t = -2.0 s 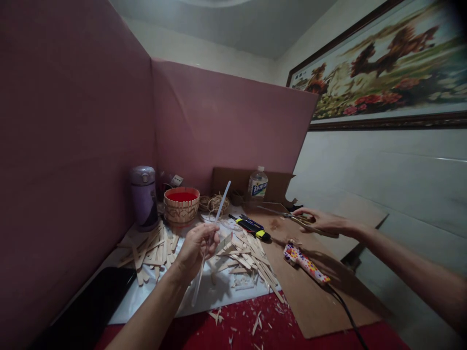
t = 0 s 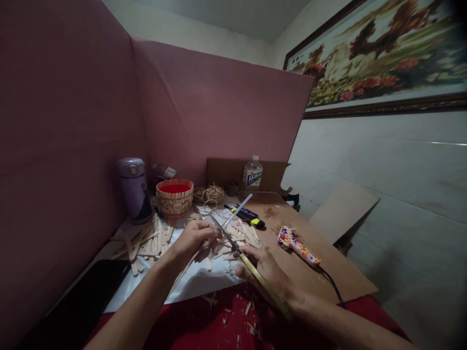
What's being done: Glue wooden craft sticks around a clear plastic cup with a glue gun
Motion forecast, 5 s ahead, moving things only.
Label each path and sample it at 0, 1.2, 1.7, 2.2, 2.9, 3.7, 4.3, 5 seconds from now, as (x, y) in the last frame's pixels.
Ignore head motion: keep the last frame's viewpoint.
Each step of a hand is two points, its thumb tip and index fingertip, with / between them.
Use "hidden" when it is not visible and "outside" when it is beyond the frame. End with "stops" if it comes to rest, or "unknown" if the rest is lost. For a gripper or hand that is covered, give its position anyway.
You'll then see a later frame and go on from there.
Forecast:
long translucent glue stick: (201, 249) (189, 251) (197, 247) (194, 242) (201, 247) (213, 237) (237, 250) (243, 259)
short glue stick piece: (239, 208) hidden hidden (160, 166) hidden hidden hidden hidden
gold-handled scissors: (245, 261) (246, 198) (251, 203) stops
floral patterned glue gun: (295, 244) (295, 244) (295, 244) (295, 244) (295, 244) (296, 233) (297, 221) (294, 220)
left hand: (223, 231)/(222, 239) (206, 209)/(207, 213) (203, 213)/(205, 208) (199, 209)/(203, 210) (203, 210)/(206, 211) (222, 219)/(222, 217) (247, 239)/(248, 246) (256, 251)/(252, 261)
right hand: (230, 270)/(235, 268) (241, 203)/(242, 199) (230, 212)/(234, 211) (173, 166)/(168, 165) (285, 223)/(292, 229) unknown

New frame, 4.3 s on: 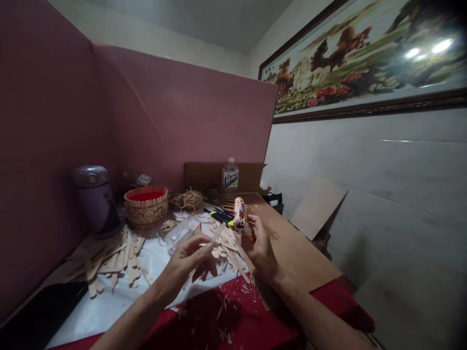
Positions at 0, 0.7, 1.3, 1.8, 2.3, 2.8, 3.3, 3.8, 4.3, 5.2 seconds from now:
long translucent glue stick: (204, 255) (211, 264) (205, 277) (203, 280) (202, 280) (200, 281) (210, 283) (212, 286) (246, 283) (287, 261)
floral patterned glue gun: (242, 218) (245, 221) (240, 225) (236, 228) (235, 229) (238, 227) (237, 229) (237, 229) (238, 222) (251, 220)
clear plastic cup with label: (182, 236) (182, 236) (182, 236) (182, 236) (182, 236) (182, 236) (182, 236) (182, 236) (187, 235) (215, 241)
left hand: (213, 243)/(216, 249) (223, 254)/(221, 265) (223, 255)/(221, 266) (221, 254)/(224, 267) (218, 251)/(224, 267) (220, 253)/(219, 265) (223, 257)/(224, 270) (223, 260)/(225, 272) (199, 235)/(197, 242) (209, 245)/(214, 233)
right hand: (238, 230)/(242, 220) (242, 237)/(249, 222) (236, 239)/(242, 225) (233, 241)/(237, 228) (233, 241)/(237, 229) (238, 242)/(242, 227) (239, 246)/(242, 228) (238, 247)/(241, 229) (237, 240)/(240, 228) (246, 230)/(246, 233)

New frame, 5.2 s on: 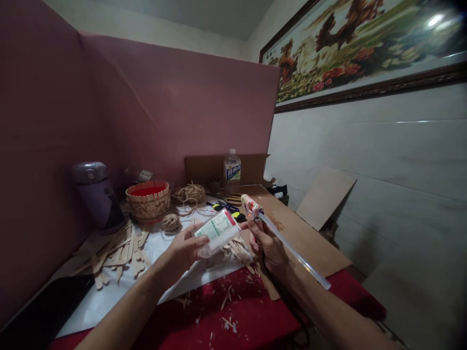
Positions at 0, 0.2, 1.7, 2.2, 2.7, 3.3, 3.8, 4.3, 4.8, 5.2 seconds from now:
long translucent glue stick: (292, 250) (301, 253) (306, 233) (303, 240) (298, 234) (293, 229) (298, 238) (297, 234) stops
floral patterned glue gun: (252, 209) (255, 209) (229, 219) (223, 235) (223, 232) (227, 229) (227, 234) stops
clear plastic cup with label: (217, 232) (221, 237) (196, 223) (189, 221) (188, 223) (189, 223) (191, 224) stops
left hand: (210, 236)/(215, 224) (219, 248)/(223, 230) (187, 218)/(202, 213) (179, 215)/(196, 210) (178, 214)/(193, 211) (178, 215)/(193, 212) (181, 215)/(197, 213) (180, 217)/(198, 212) (181, 217)/(203, 214) (182, 217)/(201, 214)
right hand: (248, 219)/(249, 224) (250, 221)/(247, 224) (233, 226)/(227, 258) (226, 245)/(228, 270) (222, 249)/(233, 269) (220, 253)/(229, 264) (216, 260)/(227, 270) (220, 264)/(230, 269) (216, 261)/(224, 269) (220, 251)/(235, 268)

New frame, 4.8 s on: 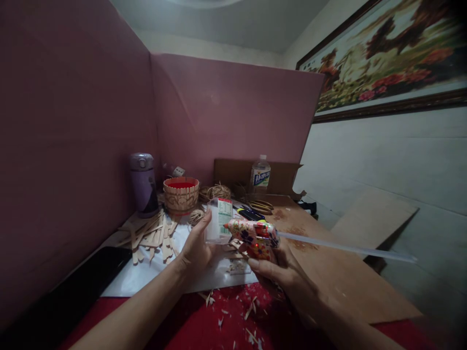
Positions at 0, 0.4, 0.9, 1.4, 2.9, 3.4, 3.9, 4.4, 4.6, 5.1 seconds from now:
long translucent glue stick: (347, 247) (351, 248) (348, 251) (342, 251) (336, 246) (335, 242) (335, 241) (335, 240) stops
floral patterned glue gun: (255, 235) (258, 234) (252, 238) (248, 241) (247, 240) (249, 238) (249, 237) (251, 236) (251, 234) (253, 232)
left hand: (212, 210)/(232, 212) (213, 210)/(230, 211) (212, 212)/(230, 214) (212, 213)/(232, 216) (214, 213)/(233, 215) (215, 213)/(235, 219) (216, 214)/(239, 221) stops
right hand: (247, 259)/(254, 271) (253, 250)/(266, 272) (247, 253)/(263, 276) (242, 256)/(253, 266) (243, 256)/(266, 283) (245, 253)/(268, 283) (245, 252)/(266, 282) (248, 248)/(266, 280) (248, 247)/(266, 279) (249, 243)/(264, 275)

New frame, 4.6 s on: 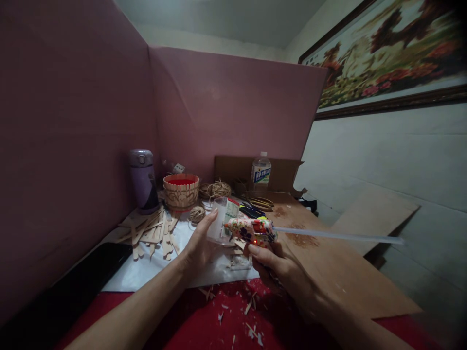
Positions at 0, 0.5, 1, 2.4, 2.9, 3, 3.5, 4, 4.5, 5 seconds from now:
long translucent glue stick: (338, 235) (339, 233) (340, 233) (343, 230) (343, 229) (343, 229) (345, 228) (347, 227) stops
floral patterned glue gun: (252, 230) (254, 228) (255, 227) (261, 220) (262, 219) (262, 218) (264, 217) (266, 216) (268, 215) (270, 213)
clear plastic cup with label: (223, 221) (224, 222) (225, 224) (227, 226) (227, 227) (227, 227) (227, 228) stops
left hand: (218, 209)/(239, 216) (219, 210)/(239, 216) (221, 210)/(238, 216) (224, 214)/(238, 214) (224, 214)/(237, 216) stops
right hand: (248, 243)/(266, 275) (250, 239)/(264, 271) (251, 237)/(264, 267) (254, 232)/(265, 257) (257, 229)/(255, 246) (257, 229)/(254, 246) (258, 228)/(255, 243) (260, 226)/(256, 241) (261, 224)/(258, 239) (261, 223)/(259, 238)

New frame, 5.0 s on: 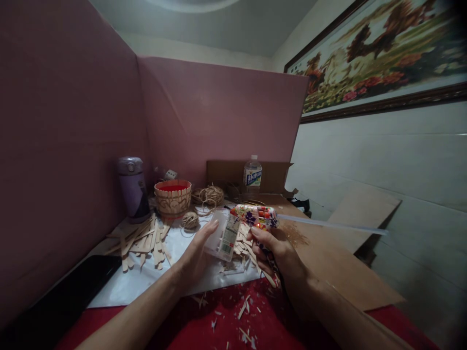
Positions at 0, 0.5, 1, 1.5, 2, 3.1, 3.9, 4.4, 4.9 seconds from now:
long translucent glue stick: (332, 225) (339, 229) (357, 223) (298, 268) (289, 289) stops
floral patterned glue gun: (258, 216) (261, 214) (274, 200) (296, 234) hidden (305, 249) stops
clear plastic cup with label: (223, 234) (225, 237) (221, 232) (218, 226) (209, 217) (209, 217) (209, 218) (211, 221) (213, 222)
wooden craft stick: hidden hidden hidden hidden hidden (246, 226) (239, 224) (240, 217) (241, 224)
left hand: (218, 221)/(230, 219) (218, 222)/(233, 222) (215, 218)/(228, 221) (212, 214)/(222, 218) (202, 206)/(213, 207) (203, 207)/(214, 206) (205, 208)/(214, 206) (207, 209)/(220, 210) (207, 211)/(221, 214)
right hand: (251, 226)/(250, 241) (254, 224)/(248, 234) (271, 209)/(267, 218) (301, 238)/(296, 231) (285, 236)/(280, 239) (240, 223)/(245, 229) (237, 217)/(240, 224) (236, 216)/(243, 212) (239, 220)/(240, 208)

